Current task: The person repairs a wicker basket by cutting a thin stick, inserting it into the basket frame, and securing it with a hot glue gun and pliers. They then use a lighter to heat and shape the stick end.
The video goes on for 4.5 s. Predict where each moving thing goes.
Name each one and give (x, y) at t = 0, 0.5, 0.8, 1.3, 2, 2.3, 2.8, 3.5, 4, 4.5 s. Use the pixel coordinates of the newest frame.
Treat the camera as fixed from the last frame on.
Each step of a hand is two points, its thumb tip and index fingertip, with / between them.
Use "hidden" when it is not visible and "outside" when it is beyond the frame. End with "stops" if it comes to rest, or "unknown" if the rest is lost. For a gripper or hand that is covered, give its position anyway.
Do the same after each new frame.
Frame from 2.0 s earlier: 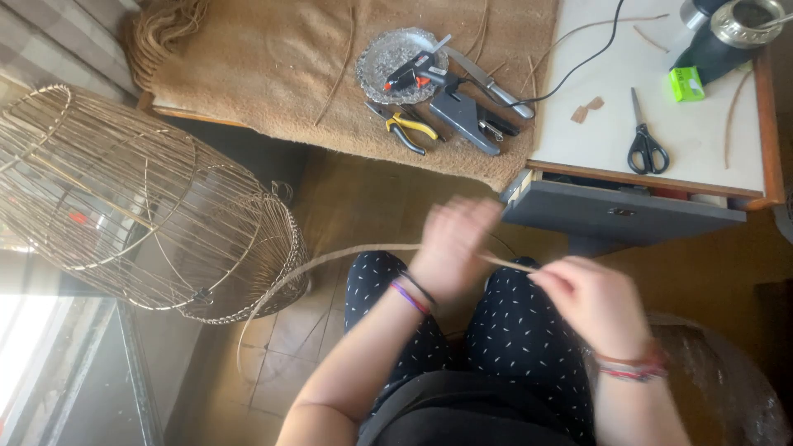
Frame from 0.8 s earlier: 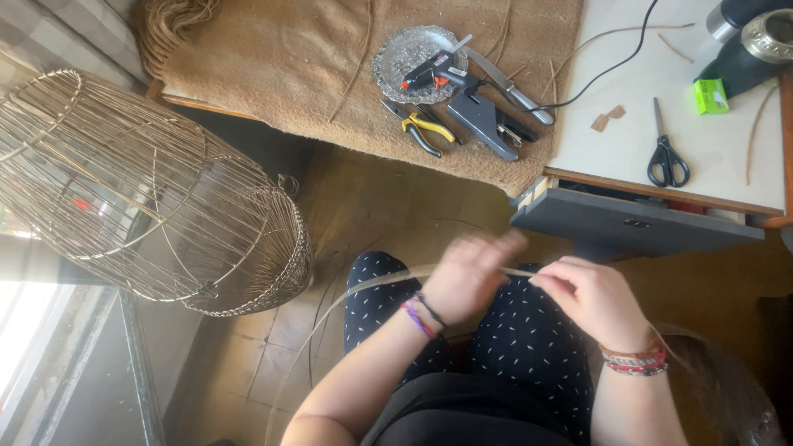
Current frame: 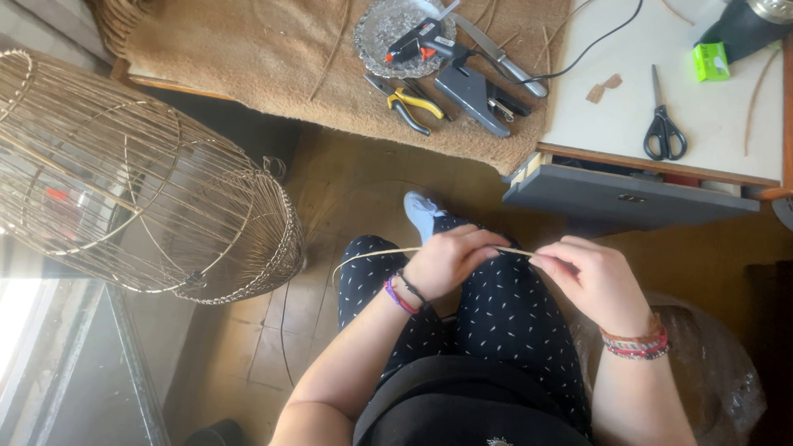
long thin wicker strand: (508, 250) (470, 209) (487, 229) (472, 207) (502, 214) (513, 239) (523, 235) (527, 232) (531, 234) (534, 214)
left hand: (496, 253)/(507, 244) (402, 219)/(403, 217) (452, 243)/(471, 237) (414, 215)/(415, 218) (462, 226)/(477, 222) (513, 243)/(521, 221) (488, 239)/(512, 234) (516, 242)/(517, 184) (524, 242)/(534, 197) (517, 230)/(525, 176)
right hand: (537, 263)/(537, 260) (575, 239)/(576, 234) (538, 242)/(538, 239) (592, 237)/(595, 233) (574, 240)/(571, 236) (531, 244)/(530, 243) (555, 247)/(549, 247) (560, 242)/(557, 243) (559, 244)/(556, 243) (584, 242)/(579, 241)

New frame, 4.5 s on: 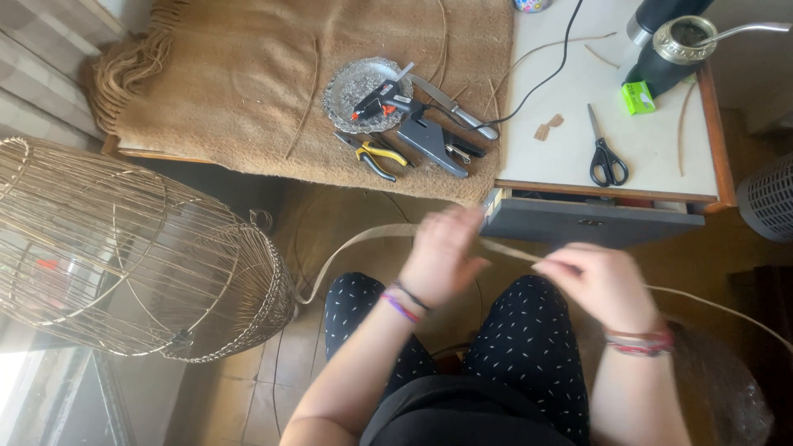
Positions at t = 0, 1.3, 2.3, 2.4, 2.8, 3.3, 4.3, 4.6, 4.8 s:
long thin wicker strand: (496, 247) (546, 253) (556, 235) (559, 224) (536, 207) (523, 196) (552, 252) stops
black-handled scissors: (602, 151) (602, 151) (602, 151) (602, 151) (596, 150) (611, 242) (562, 281) (592, 294) (593, 291)
left hand: (484, 262)/(483, 212) (525, 257)/(530, 255) (555, 243)/(559, 242) (541, 230)/(544, 235) (512, 216)/(520, 229) (496, 206)/(506, 220) (542, 250)/(546, 258) (538, 248)/(543, 251) (536, 248)/(541, 246)
right hand: (542, 269)/(539, 268) (577, 262)/(575, 259) (576, 233)/(573, 236) (587, 214)/(585, 209) (593, 172)/(610, 166) (587, 268)/(594, 246) (540, 303)/(542, 279) (572, 314)/(564, 291) (575, 311)/(563, 291)

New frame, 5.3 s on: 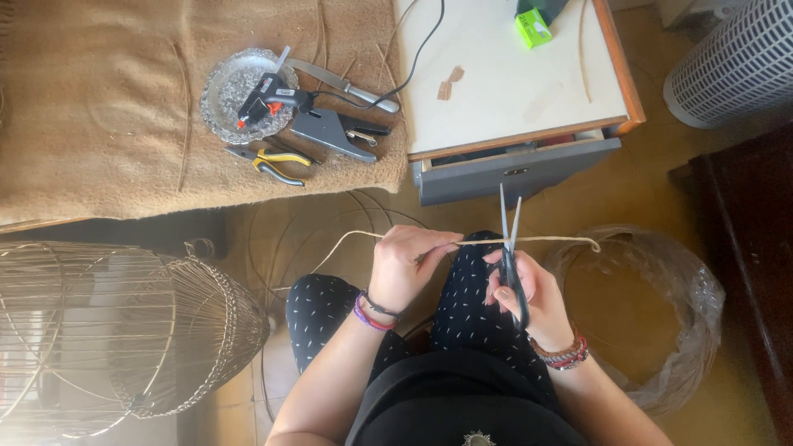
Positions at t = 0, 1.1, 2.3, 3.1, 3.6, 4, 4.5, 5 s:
long thin wicker strand: (468, 243) (356, 213) (120, 297) (73, 411) (148, 399) (180, 404) (185, 426) (155, 438)
black-handled scissors: (509, 260) (429, 162) hidden hidden hidden hidden hidden hidden
yellow and black pliers: (266, 160) (266, 160) (256, 172) (165, 349) (207, 353) (233, 354) (236, 364) (206, 379)
left hand: (456, 244)/(460, 239) (351, 238)/(363, 225) (115, 308)/(135, 301) (74, 423)/(85, 410) (154, 418)/(163, 409) (188, 416)/(191, 410) (198, 438)/(192, 428) outside/(159, 435)
right hand: (494, 288)/(487, 263) (441, 188)/(450, 170) (284, 174)/(272, 155) (209, 329)/(165, 333) (232, 331)/(201, 346) (255, 337)/(230, 349) (260, 347)/(230, 360) (231, 365)/(205, 375)

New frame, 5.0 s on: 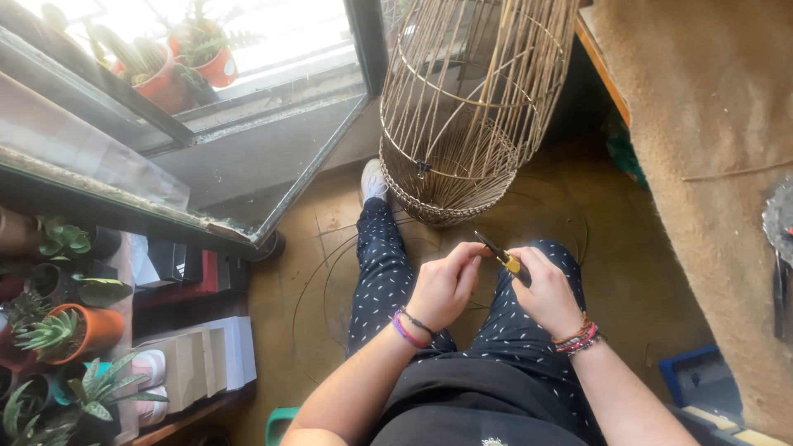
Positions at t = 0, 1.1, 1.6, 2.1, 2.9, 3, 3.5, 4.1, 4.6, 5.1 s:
long thin wicker strand: (484, 251) (490, 153) (511, 196) (495, 204) (500, 241) (479, 237) (527, 223) (539, 217) (546, 233) (528, 214)
yellow and black pliers: (511, 263) (559, 256) (594, 306) (590, 305) (525, 236) (525, 231) (550, 230) (561, 247) (580, 258) (595, 250)
tall wicker basket: (471, 93) (486, 102) (509, 127) (493, 134) (525, 141) (525, 141) (534, 134) (530, 130) (533, 133) (537, 140)
left hand: (474, 260)/(486, 254) (492, 157)/(486, 161) (508, 199)/(503, 201) (496, 208)/(488, 210) (495, 244)/(494, 249) (476, 241)/(478, 245) (518, 229)/(529, 199) (544, 225)/(531, 220) (541, 225)/(532, 214) (523, 199)/(540, 206)
right hand: (517, 276)/(504, 254) (559, 288)/(548, 260) (579, 325)/(571, 295) (577, 320)/(561, 291) (520, 255)/(510, 216) (522, 251)/(509, 214) (520, 250)/(508, 241) (534, 272)/(525, 259) (547, 280)/(541, 241) (567, 276)/(550, 244)

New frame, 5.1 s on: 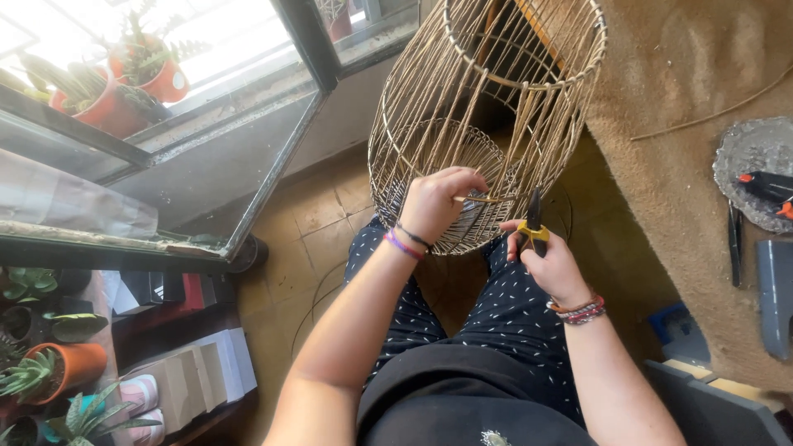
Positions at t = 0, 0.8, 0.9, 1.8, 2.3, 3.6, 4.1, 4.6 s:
long thin wicker strand: (473, 199) (480, 147) (479, 149) (491, 213) (501, 213) (508, 200) (500, 194) (508, 182)
yellow and black pliers: (534, 230) (525, 241) (528, 237) (533, 226) (536, 224) (679, 150) stops
left hand: (467, 185)/(484, 191) (491, 154)/(484, 147) (490, 154)/(484, 148) (504, 212)/(499, 212) (505, 215)/(503, 213) (512, 202)/(512, 208) (492, 198)/(483, 175) (503, 120)/(499, 82)
right hand: (524, 255)/(504, 225) (526, 260)/(502, 236) (528, 258)/(509, 240) (550, 236)/(543, 220) (555, 232)/(545, 219) (656, 171)/(708, 163) (507, 188)/(508, 187) (507, 178)/(510, 178)

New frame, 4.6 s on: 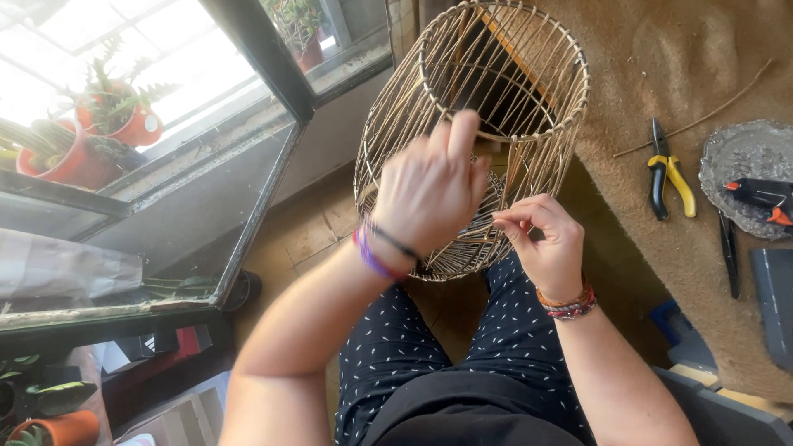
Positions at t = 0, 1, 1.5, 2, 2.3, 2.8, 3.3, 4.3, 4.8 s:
long thin wicker strand: (494, 221) (406, 56) (398, 52) (404, 56) (413, 60) (437, 88) (456, 109) (460, 105) (466, 107)
black hot glue gun: (767, 196) (767, 196) (767, 196) (767, 196) (767, 196) (767, 196) (764, 198) (714, 263) (623, 282)
left hand: (482, 166)/(473, 127) (502, 160)/(484, 137) (552, 56)/(554, 53) (480, 200)/(488, 186) (507, 239)/(510, 226) (532, 251)/(529, 248) (546, 260)/(545, 260) (555, 259)/(551, 255) (553, 262)/(548, 253)
right hand: (492, 217)/(496, 216) (482, 208)/(480, 205) (481, 210)/(477, 207) (485, 230)/(485, 232) (505, 223)/(509, 226) (622, 223)/(620, 216) (772, 233)/outside (694, 278)/(729, 267) (623, 291)/(640, 278)

